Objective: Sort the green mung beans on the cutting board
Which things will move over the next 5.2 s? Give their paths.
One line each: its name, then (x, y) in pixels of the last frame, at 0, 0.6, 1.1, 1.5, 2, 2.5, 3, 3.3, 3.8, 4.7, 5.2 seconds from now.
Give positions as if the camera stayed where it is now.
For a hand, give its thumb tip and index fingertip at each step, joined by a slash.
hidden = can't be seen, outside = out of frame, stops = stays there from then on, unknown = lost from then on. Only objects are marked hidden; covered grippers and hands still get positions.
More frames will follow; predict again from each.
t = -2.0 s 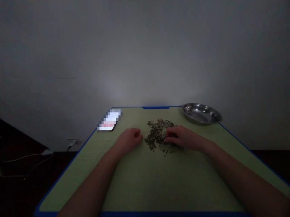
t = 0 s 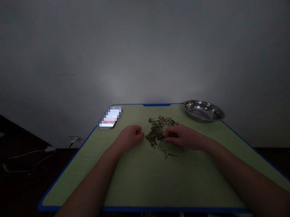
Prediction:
clear plastic protractor: (171, 146) (173, 145) (178, 146) (178, 146) (198, 152) (190, 144) (152, 152) (152, 148) (158, 136) (174, 141) (173, 142)
left hand: (141, 134)/(136, 137) (141, 134)/(136, 137) (141, 134)/(136, 137) (141, 134)/(136, 137) (142, 134)/(137, 137) (142, 135)/(137, 137) (136, 130)/(133, 133) (136, 129)/(133, 133) (136, 129)/(134, 133) (138, 130)/(134, 134) (138, 131)/(135, 134)
right hand: (165, 140)/(170, 142) (166, 140)/(169, 142) (169, 142)/(172, 143) (170, 140)/(174, 141) (187, 144)/(193, 148) (181, 136)/(185, 139) (154, 147)/(150, 151) (152, 143)/(148, 145) (153, 135)/(151, 137) (169, 138)/(168, 140) (169, 138)/(169, 141)

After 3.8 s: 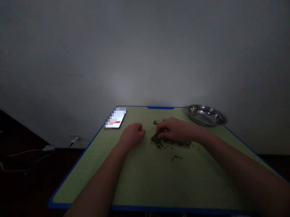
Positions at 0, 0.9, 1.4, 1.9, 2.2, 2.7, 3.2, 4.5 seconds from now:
clear plastic protractor: (165, 137) (180, 143) (179, 144) (178, 143) (178, 146) (177, 144) (175, 152) (160, 138)
right hand: (160, 136)/(158, 138) (175, 140)/(174, 142) (175, 140)/(174, 143) (173, 139)/(172, 141) (173, 141)/(172, 143) (172, 140)/(171, 142) (172, 146)/(171, 148) (158, 134)/(158, 135)

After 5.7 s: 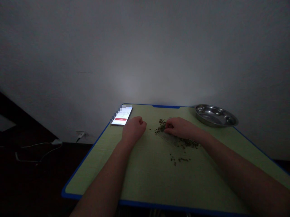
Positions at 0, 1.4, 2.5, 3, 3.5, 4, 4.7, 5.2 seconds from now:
clear plastic protractor: (169, 136) (167, 134) (166, 129) (156, 125) (150, 131) (156, 147) (159, 155) (157, 147)
large pile of mixed mung beans: (175, 134) (175, 134) (175, 134) (174, 132) (178, 127) stops
right hand: (166, 131)/(168, 131) (164, 129)/(166, 130) (164, 125)/(165, 126) (154, 122)/(156, 122) (146, 129)/(145, 128) (152, 143)/(149, 143) (154, 152)/(152, 151) (156, 143)/(155, 144)

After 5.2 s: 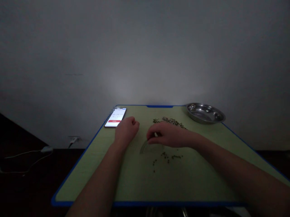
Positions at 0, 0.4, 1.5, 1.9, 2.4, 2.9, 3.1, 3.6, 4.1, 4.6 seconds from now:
clear plastic protractor: (151, 146) (171, 146) (174, 151) (171, 150) (172, 151) (171, 151) (171, 151) (169, 152) (164, 155) (161, 161)
right hand: (149, 143)/(149, 143) (168, 139)/(167, 142) (170, 145)/(169, 149) (168, 144)/(166, 147) (169, 146)/(168, 150) (169, 145)/(167, 148) (168, 145)/(167, 148) (167, 145)/(165, 148) (163, 149)/(161, 153) (160, 153)/(157, 157)

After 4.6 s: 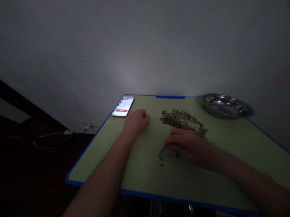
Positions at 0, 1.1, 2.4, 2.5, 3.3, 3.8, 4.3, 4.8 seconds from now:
clear plastic protractor: (169, 154) (170, 143) (159, 171) (162, 170) (176, 154) (178, 153) (180, 152) (181, 153)
small batch of green mung beans: (174, 156) (178, 155) (178, 155) (178, 155) (184, 157) (184, 157) (184, 156) (186, 158)
right hand: (168, 146)/(165, 150) (172, 135)/(166, 139) (154, 164)/(148, 170) (158, 162)/(153, 169) (174, 147)/(168, 151) (176, 146)/(170, 149) (177, 144)/(171, 148) (178, 146)/(173, 148)

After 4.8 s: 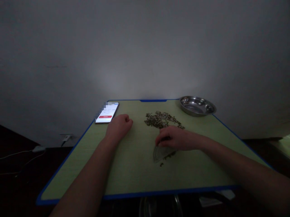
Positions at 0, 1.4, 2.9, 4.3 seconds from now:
clear plastic protractor: (163, 153) (195, 138) (175, 159) (170, 180)
small batch of green mung beans: (169, 157) (171, 163) (171, 167) hidden
right hand: (160, 146)/(156, 148) (192, 132)/(190, 134) (173, 151)/(170, 152) (166, 173)/(163, 174)

